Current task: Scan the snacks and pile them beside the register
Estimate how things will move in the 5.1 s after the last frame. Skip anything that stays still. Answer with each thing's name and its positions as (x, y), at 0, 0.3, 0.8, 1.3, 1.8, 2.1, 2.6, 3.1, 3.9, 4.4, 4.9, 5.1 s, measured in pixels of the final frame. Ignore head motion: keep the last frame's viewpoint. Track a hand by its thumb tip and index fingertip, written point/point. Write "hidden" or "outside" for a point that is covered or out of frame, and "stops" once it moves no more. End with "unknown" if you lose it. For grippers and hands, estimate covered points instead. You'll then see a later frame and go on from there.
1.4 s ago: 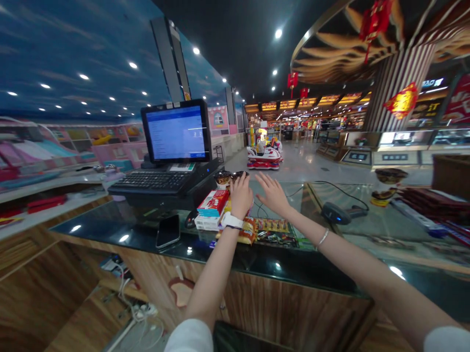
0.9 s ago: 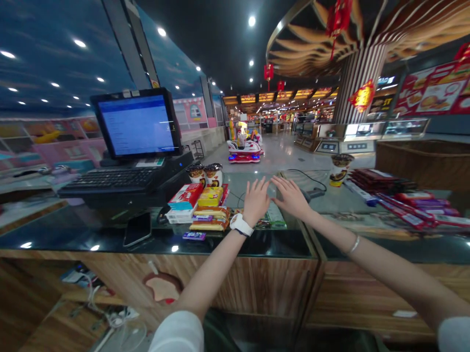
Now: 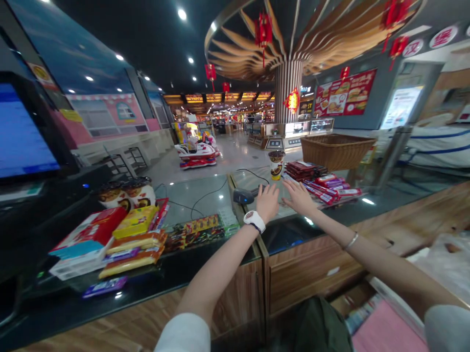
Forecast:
white and blue snack stick: (291, 181) (291, 181) (292, 176) (292, 176) (294, 176) (285, 179) (239, 190) (222, 197) (227, 203) (227, 201) (226, 198) (224, 194)
left hand: (276, 201)/(279, 190) (286, 194)/(289, 184) (288, 195)/(289, 184) (288, 195)/(290, 184) (283, 193)/(286, 178) (271, 196)/(276, 179) (229, 199)/(236, 188) (216, 202)/(221, 193) (220, 204)/(227, 201) (221, 204)/(225, 202) (218, 203)/(223, 201) (213, 201)/(218, 199)
right hand: (284, 197)/(281, 183) (293, 189)/(292, 175) (294, 185)/(295, 176) (298, 182)/(295, 180) (299, 179)/(295, 178) (287, 180)/(282, 180) (243, 189)/(240, 189) (231, 198)/(228, 194) (231, 203)/(230, 199) (234, 200)/(232, 196) (238, 194)/(234, 189) (254, 189)/(245, 183)

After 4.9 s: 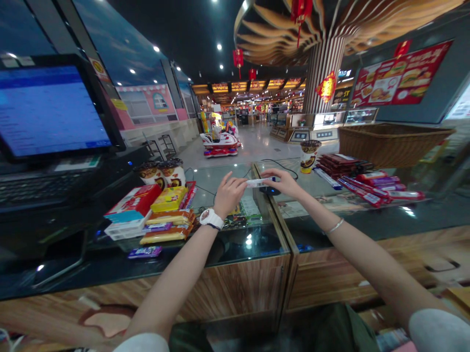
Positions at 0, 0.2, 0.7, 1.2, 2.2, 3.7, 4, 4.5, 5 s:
white and blue snack stick: (256, 183) (253, 179) (255, 181) (247, 174) (246, 177) (247, 178) (248, 177) (243, 179) (237, 179)
left hand: (244, 188)/(249, 187) (238, 185)/(244, 184) (240, 186)/(245, 185) (234, 182)/(238, 182) (235, 186)/(238, 186) (236, 187)/(240, 186) (237, 188)/(240, 186) (237, 191)/(238, 188) (232, 192)/(234, 189)
right hand: (265, 181)/(261, 176) (282, 178)/(272, 170) (284, 191)/(271, 183) (283, 188)/(276, 183) (274, 191)/(272, 184) (284, 195)/(278, 187) (288, 192)/(276, 187) (283, 185)/(266, 173) (244, 189)/(231, 182)

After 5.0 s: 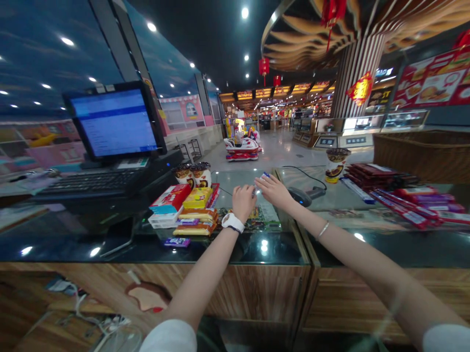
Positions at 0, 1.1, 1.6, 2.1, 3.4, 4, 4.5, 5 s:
white and blue snack stick: (259, 183) (241, 205) (234, 200) (222, 200) (220, 195) stops
left hand: (254, 195)/(256, 192) (250, 226)/(240, 215) (246, 214)/(232, 208) (243, 211)/(224, 206) (318, 212)/(311, 193) (361, 205)/(358, 186) (357, 201)/(354, 187) (353, 197)/(354, 193)
right hand: (265, 193)/(253, 185) (246, 216)/(238, 211) (240, 210)/(231, 205) (234, 207)/(222, 203) (328, 204)/(319, 189) (362, 201)/(358, 183) (363, 198)/(358, 187) (356, 199)/(352, 196)

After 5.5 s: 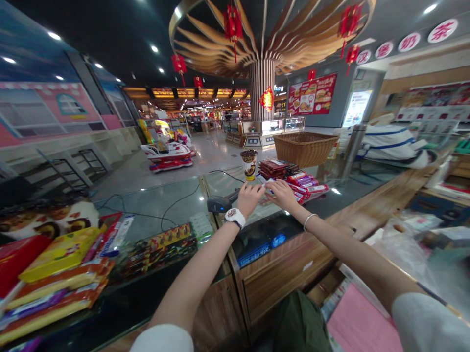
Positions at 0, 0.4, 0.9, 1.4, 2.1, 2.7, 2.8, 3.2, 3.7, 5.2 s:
black barcode scanner: (219, 204) (219, 204) (219, 204) (219, 204) (219, 204) (219, 204) (219, 204) (223, 208) (212, 203) (205, 200)
white and blue snack stick: (266, 186) (240, 195) (186, 208) (187, 209) (187, 209) (192, 207) (190, 205) (186, 203) (177, 202) (174, 203)
left hand: (260, 193)/(264, 191) (235, 203)/(240, 202) (183, 212)/(187, 213) (186, 217)/(188, 212) (181, 214)/(184, 213) (183, 214)/(186, 213) (181, 213)/(183, 212) (177, 212)/(179, 211) (170, 213)/(172, 211) (171, 215)/(172, 214)
right hand: (267, 193)/(263, 189) (248, 201)/(241, 200) (198, 208)/(192, 208) (197, 210)/(193, 210) (202, 207)/(195, 203) (210, 200)/(202, 190) (223, 193)/(213, 186) (238, 207)/(223, 203) (225, 208)/(217, 202) (216, 206)/(213, 194)

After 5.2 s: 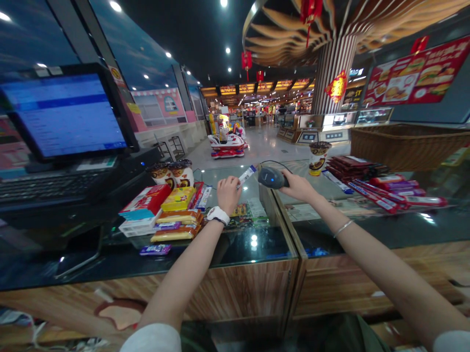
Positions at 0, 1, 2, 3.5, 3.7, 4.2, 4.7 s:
black barcode scanner: (272, 178) (275, 189) stops
white and blue snack stick: (246, 175) (250, 176) (264, 182) (213, 195) stops
left hand: (241, 186)/(240, 185) (242, 184)/(243, 184) (257, 190)/(258, 189) (211, 200)/(208, 200) (204, 204)/(208, 203) (206, 207)/(208, 206) (221, 199)/(224, 194)
right hand: (279, 187)/(277, 175) (287, 195)/(277, 185) (273, 184)/(267, 180) (223, 206)/(213, 198) (215, 209)/(209, 204) (212, 211)/(209, 203) (241, 199)/(233, 188)

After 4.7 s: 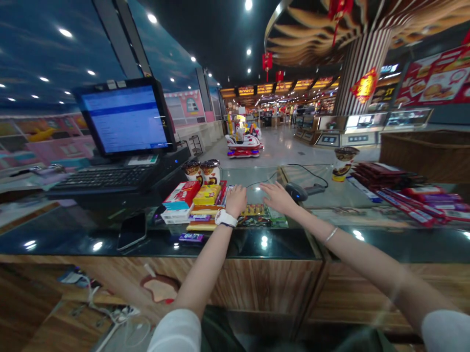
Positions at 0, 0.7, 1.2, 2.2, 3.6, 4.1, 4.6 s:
red snack stick: hidden hidden (405, 197) (400, 196) (346, 185) (299, 178) (283, 178)
left hand: (245, 196)/(248, 192) (320, 204)/(323, 196) (366, 204)/(367, 197) (387, 208)/(397, 199) (331, 193)/(340, 184) (290, 184)/(294, 178) (275, 182)/(279, 177)
right hand: (265, 198)/(257, 187) (337, 203)/(330, 187) (379, 206)/(373, 191) (411, 210)/(407, 203) (357, 190)/(350, 187) (307, 182)/(301, 180) (288, 180)/(281, 179)

